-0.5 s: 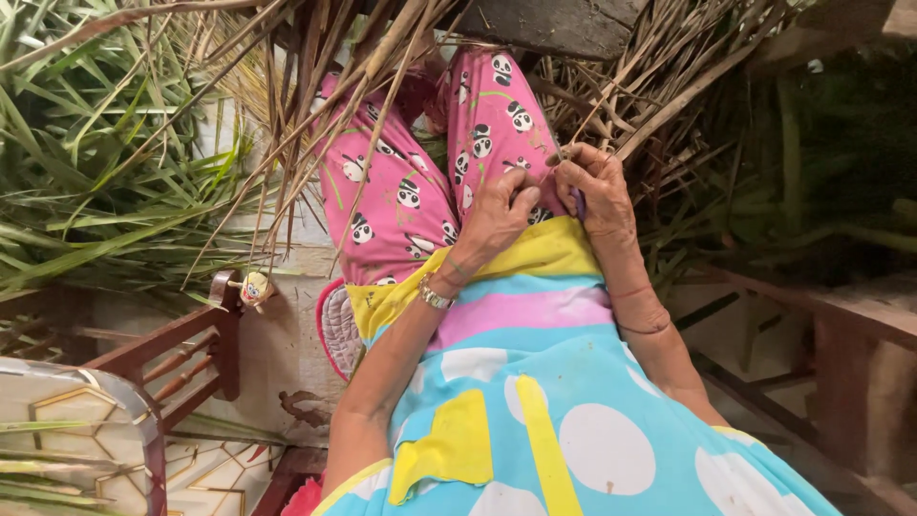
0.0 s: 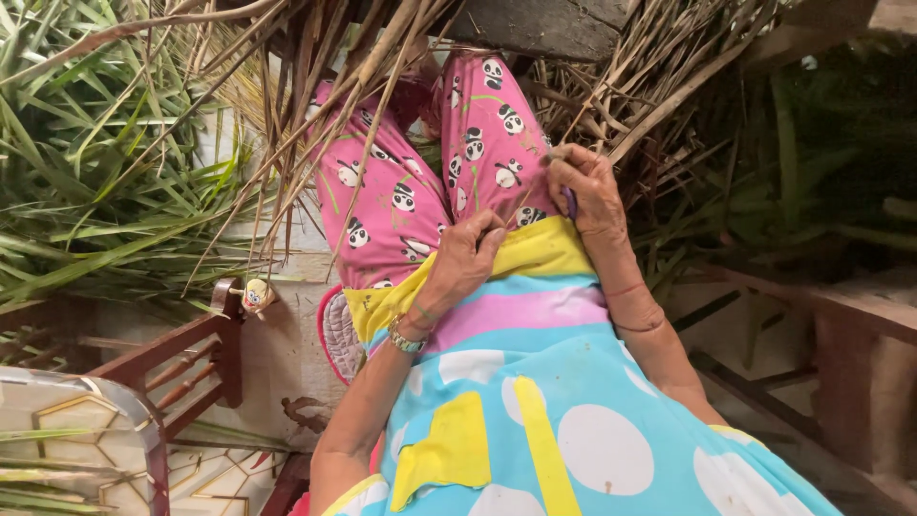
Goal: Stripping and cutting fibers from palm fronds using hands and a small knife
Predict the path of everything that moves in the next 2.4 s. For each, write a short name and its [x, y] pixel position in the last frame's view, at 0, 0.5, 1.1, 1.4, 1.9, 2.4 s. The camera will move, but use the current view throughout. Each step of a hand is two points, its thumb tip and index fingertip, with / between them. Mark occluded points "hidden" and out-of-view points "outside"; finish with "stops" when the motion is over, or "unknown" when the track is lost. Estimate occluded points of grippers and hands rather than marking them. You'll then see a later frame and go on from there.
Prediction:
small knife with purple handle: [562, 179] [544, 168] [563, 177] stops
thin palm fiber strip: [516, 205] [519, 187] [514, 205] [508, 215] [474, 194] [529, 181]
left hand: [501, 230]/[506, 238] [514, 206]/[514, 208] [487, 240]/[490, 246] [473, 264]/[471, 275] [477, 235]/[480, 235] [518, 195]/[524, 203]

